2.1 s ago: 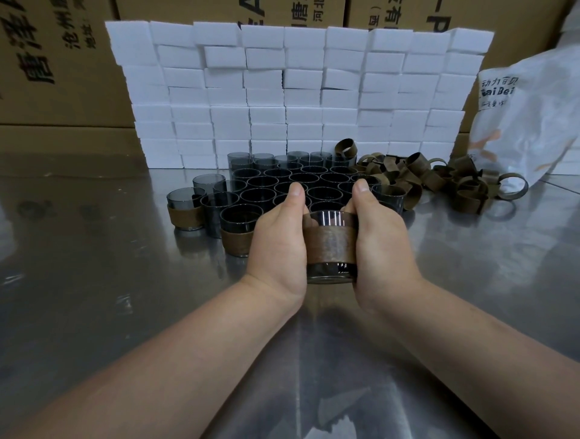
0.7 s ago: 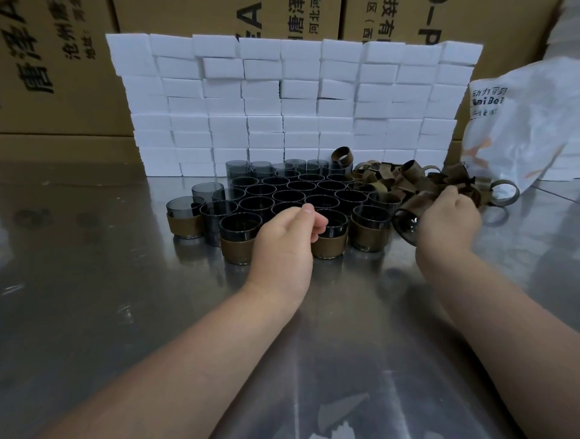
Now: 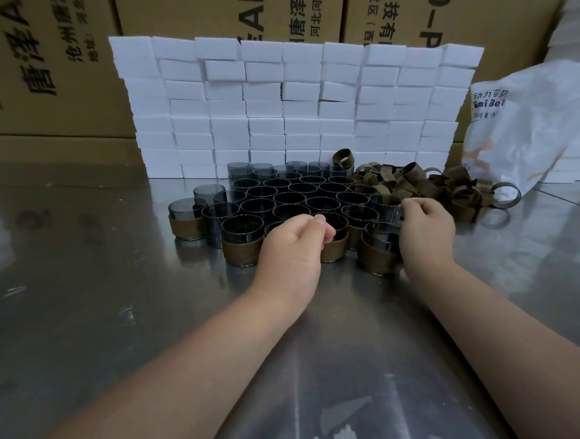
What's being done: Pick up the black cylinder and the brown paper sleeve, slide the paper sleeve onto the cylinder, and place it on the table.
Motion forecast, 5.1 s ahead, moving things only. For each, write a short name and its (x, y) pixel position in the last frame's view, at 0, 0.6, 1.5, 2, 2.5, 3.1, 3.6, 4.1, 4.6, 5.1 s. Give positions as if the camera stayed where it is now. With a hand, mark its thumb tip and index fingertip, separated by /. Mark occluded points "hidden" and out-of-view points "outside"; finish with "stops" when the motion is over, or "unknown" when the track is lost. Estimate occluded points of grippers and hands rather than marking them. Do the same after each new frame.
dark glass cylinder: (387, 209) (387, 209) (387, 209) (387, 209) (384, 207) (392, 209) (404, 226) (432, 179) (346, 214) (309, 205)
left hand: (317, 213)/(338, 235) (330, 232)/(343, 260) (341, 244)/(343, 271) (342, 243)/(345, 273) (341, 243)/(343, 276) (340, 243)/(344, 274) (338, 242)/(340, 276) (366, 252)/(351, 212) (383, 254)/(338, 179) (339, 234)/(298, 167)
right hand: (406, 201)/(395, 206) (438, 207)/(423, 220) (413, 202)/(415, 192) (410, 207)/(400, 189) (401, 188)/(387, 200) (414, 204)/(404, 198) (425, 219)/(428, 224) (458, 177)/(433, 202) (376, 196)/(363, 219) (388, 193)/(416, 198)

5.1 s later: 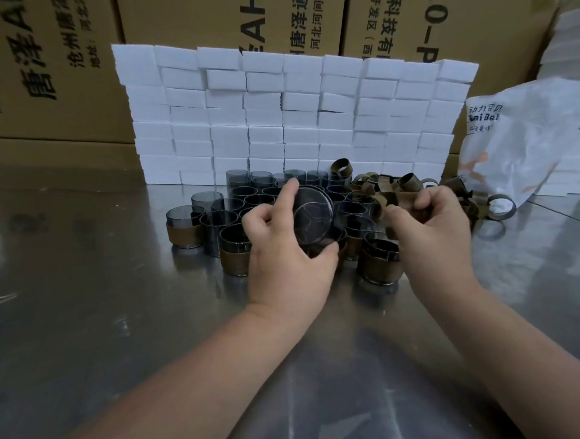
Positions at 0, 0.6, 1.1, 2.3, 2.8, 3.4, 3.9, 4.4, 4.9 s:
dark glass cylinder: (310, 217) (320, 221) (320, 223) (322, 219) (322, 218) (326, 209) (333, 202) (339, 207) (334, 212)
brown paper sleeve: (419, 213) (386, 217) (358, 220) (349, 239) (350, 237) (342, 224) (344, 214) (347, 211) (338, 201)
left hand: (338, 245)/(298, 178) (339, 245)/(296, 184) (340, 250)/(303, 188) (319, 254)/(315, 181) (318, 257)/(311, 188) (336, 234)/(305, 172) (331, 220)/(303, 170) (326, 209)/(313, 163) (318, 201)/(317, 167)
right hand: (387, 205)/(415, 210) (391, 211)/(385, 183) (361, 211)/(351, 201) (340, 229)/(330, 232) (346, 220)/(329, 250) (336, 227)/(323, 243) (354, 236)/(342, 230) (360, 236)/(350, 237) (345, 230)/(351, 220)

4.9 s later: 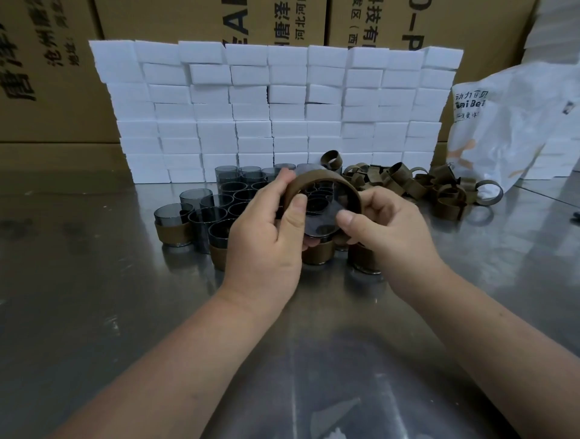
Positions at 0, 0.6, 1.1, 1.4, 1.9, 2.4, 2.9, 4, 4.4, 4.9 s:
dark glass cylinder: (320, 203) (316, 212) (317, 215) (318, 219) (325, 218) (328, 236) (343, 244) (339, 260) stops
brown paper sleeve: (323, 192) (319, 206) (318, 208) (319, 209) (326, 220) (329, 237) (345, 250) (339, 264) stops
left hand: (302, 192)/(300, 159) (281, 192)/(304, 172) (279, 192)/(310, 183) (281, 194)/(306, 189) (297, 201)/(319, 185) (312, 218)/(330, 218) (329, 225)/(337, 218) (320, 221)/(322, 252) (322, 224)/(318, 252) (305, 217)/(317, 255)
right hand: (331, 220)/(336, 210) (337, 227)/(314, 192) (329, 223)/(308, 193) (335, 224)/(312, 192) (342, 238)/(321, 192) (320, 258)/(315, 209) (360, 193)/(323, 219) (350, 194)/(339, 243) (353, 195)/(344, 245) (353, 193)/(347, 248)

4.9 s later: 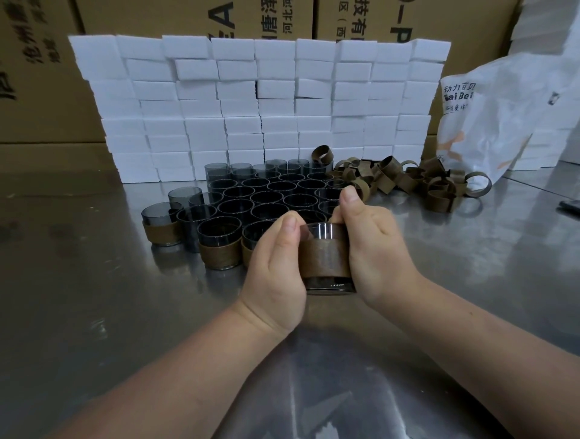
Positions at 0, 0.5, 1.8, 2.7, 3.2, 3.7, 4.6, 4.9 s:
dark glass cylinder: (325, 258) (326, 259) (329, 262) (331, 251) (326, 257) (322, 251) (318, 237) (315, 237)
brown paper sleeve: (324, 258) (325, 258) (328, 260) (331, 250) (325, 254) (321, 247) (318, 218) (313, 216)
left hand: (292, 212)/(305, 250) (294, 212)/(307, 248) (294, 212)/(310, 248) (307, 213)/(327, 235) (301, 213)/(329, 238) (293, 206)/(320, 220) (311, 206)/(306, 187) (305, 205)/(305, 187)
right hand: (340, 187)/(335, 242) (342, 187)/(339, 243) (346, 185)/(352, 249) (342, 191)/(324, 237) (345, 189)/(338, 249) (350, 187)/(332, 238) (341, 191)/(311, 179) (329, 210)/(312, 168)

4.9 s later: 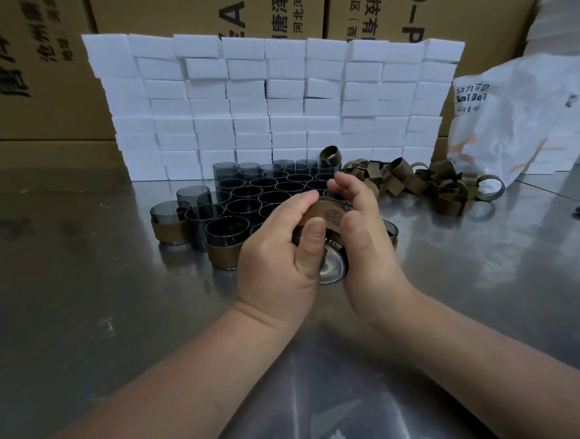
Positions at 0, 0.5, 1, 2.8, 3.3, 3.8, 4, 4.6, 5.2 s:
dark glass cylinder: (326, 240) (301, 217) (295, 218) (313, 232) (310, 238) (318, 240) (315, 231) (412, 214) (380, 216)
brown paper sleeve: (325, 218) (301, 193) (295, 196) (313, 233) (311, 239) (318, 243) (314, 232) (410, 216) (401, 219)
left hand: (318, 207)/(316, 188) (256, 200)/(276, 175) (260, 204)/(271, 178) (282, 204)/(311, 202) (271, 201)/(298, 226) (274, 193)/(316, 203) (259, 192)/(304, 190) (321, 229)/(334, 244) (333, 245)/(341, 266)
right hand: (345, 213)/(323, 168) (300, 223)/(322, 171) (302, 220)/(316, 177) (318, 223)/(307, 183) unknown

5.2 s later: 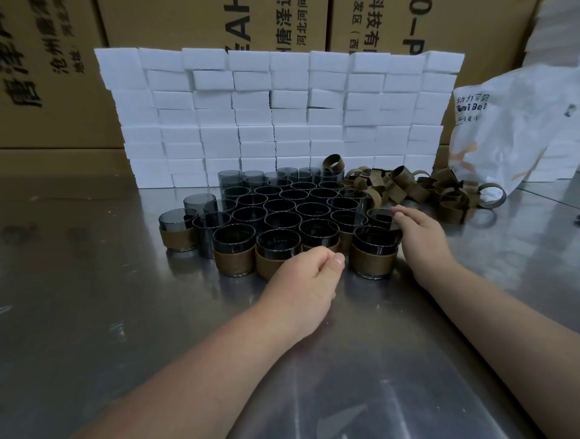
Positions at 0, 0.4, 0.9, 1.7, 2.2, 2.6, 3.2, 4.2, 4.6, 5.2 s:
brown paper sleeve: (403, 227) (397, 229) (390, 232) (390, 232) (390, 232) (390, 232) hidden hidden hidden hidden
dark glass cylinder: (313, 212) (313, 212) (313, 212) (313, 212) (313, 212) (313, 212) (311, 212) (307, 186) (318, 207) (301, 207)
brown paper sleeve: (452, 210) (452, 210) (452, 210) (424, 198) (415, 206) hidden hidden (333, 236) (351, 253) (341, 243)
left hand: (337, 253)/(345, 274) (343, 257)/(347, 276) (342, 262)/(343, 285) (358, 277)/(323, 302) (355, 276)/(322, 303) (354, 273)/(336, 305) (354, 274)/(334, 304) (356, 244)/(296, 182) (348, 242)/(289, 177) (338, 226)/(284, 178)
right hand: (395, 212)/(387, 205) (392, 212)/(390, 201) (436, 213)/(431, 210) (437, 215)/(459, 200) (429, 217)/(427, 214) (332, 180)/(328, 182) (322, 210)/(326, 212) (333, 198)/(323, 206) (345, 210)/(322, 222) (358, 189)/(331, 211)

